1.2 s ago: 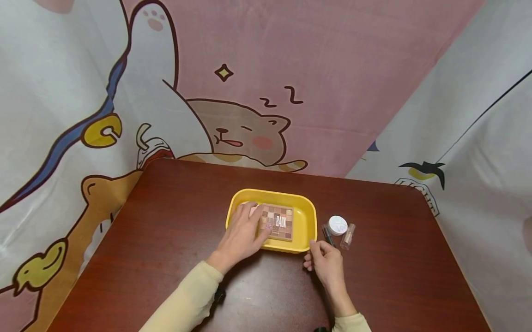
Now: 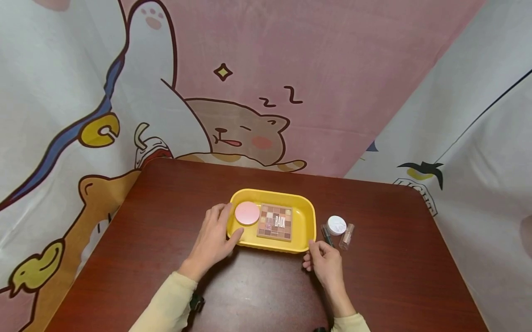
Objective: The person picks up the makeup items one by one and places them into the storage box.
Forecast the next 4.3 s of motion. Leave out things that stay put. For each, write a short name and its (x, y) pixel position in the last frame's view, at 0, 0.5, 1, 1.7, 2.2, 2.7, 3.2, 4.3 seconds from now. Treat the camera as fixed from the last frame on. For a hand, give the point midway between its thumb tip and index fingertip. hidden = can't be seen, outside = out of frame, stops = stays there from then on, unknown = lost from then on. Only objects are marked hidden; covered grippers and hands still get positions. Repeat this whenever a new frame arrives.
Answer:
right hand: (315, 248) (315, 248) (315, 248) (315, 247) (320, 246) (334, 251) (346, 255) (342, 259)

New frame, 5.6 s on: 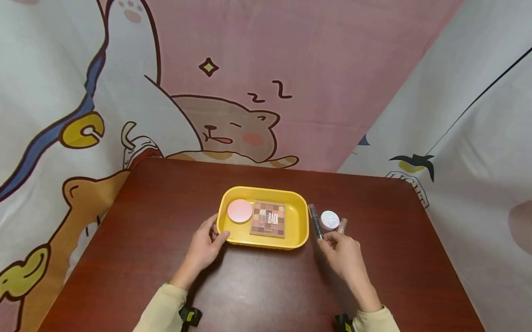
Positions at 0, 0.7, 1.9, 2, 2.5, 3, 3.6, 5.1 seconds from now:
black makeup pencil: (316, 222) (310, 222) (300, 219) (300, 219) (295, 219) (293, 219) (289, 218) (288, 217)
right hand: (327, 241) (320, 238) (311, 233) (311, 232) (307, 233) (303, 229) (301, 227) (292, 231)

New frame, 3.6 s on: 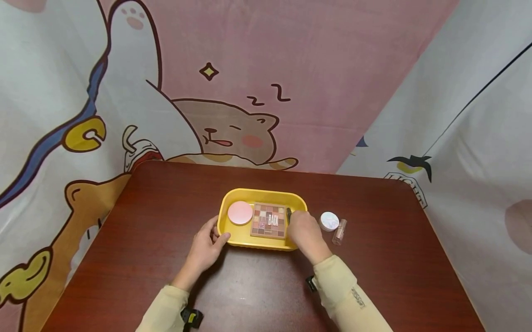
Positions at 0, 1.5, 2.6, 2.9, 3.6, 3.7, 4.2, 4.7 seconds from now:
right hand: (301, 228) (292, 232) (305, 220) (315, 217) (328, 221) (329, 221) (335, 221) (337, 224)

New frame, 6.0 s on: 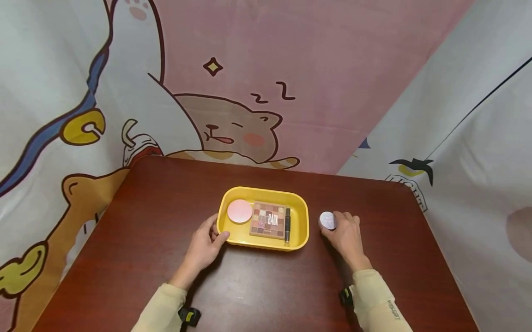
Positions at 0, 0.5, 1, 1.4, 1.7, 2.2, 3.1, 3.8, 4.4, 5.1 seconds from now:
small round jar with white patterned lid: (327, 220) (326, 219) (326, 219) (327, 217) (326, 217) (323, 216) (319, 215) (312, 215) (305, 215) (291, 220)
right hand: (334, 222) (333, 220) (332, 219) (332, 218) (332, 218) (330, 216) (324, 215) (316, 215) (309, 216) (294, 220)

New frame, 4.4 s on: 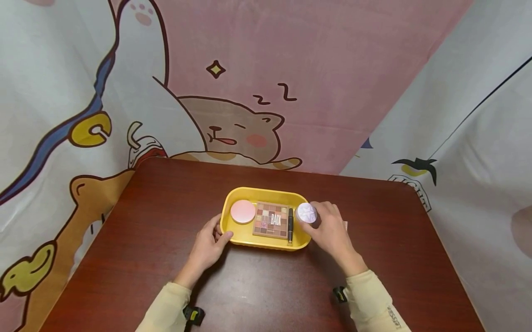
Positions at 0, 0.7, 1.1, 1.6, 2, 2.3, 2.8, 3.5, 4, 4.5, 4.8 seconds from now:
small round jar with white patterned lid: (307, 214) (293, 219) (285, 222) (280, 225) (276, 227) (274, 227) (269, 227) (261, 225) (254, 225) (250, 227) (249, 226)
right hand: (311, 216) (297, 220) (289, 223) (283, 226) (279, 228) (277, 228) (272, 228) (262, 226) (256, 227) (252, 229) (251, 230)

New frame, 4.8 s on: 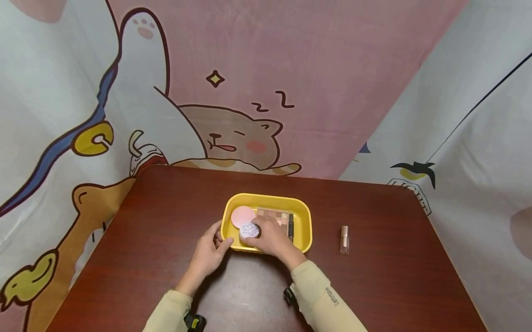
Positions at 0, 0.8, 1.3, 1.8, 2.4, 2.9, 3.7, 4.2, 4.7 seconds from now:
right hand: (251, 235) (249, 238) (253, 239) (259, 235) (271, 231) (277, 225) (294, 221) (307, 219) (318, 220)

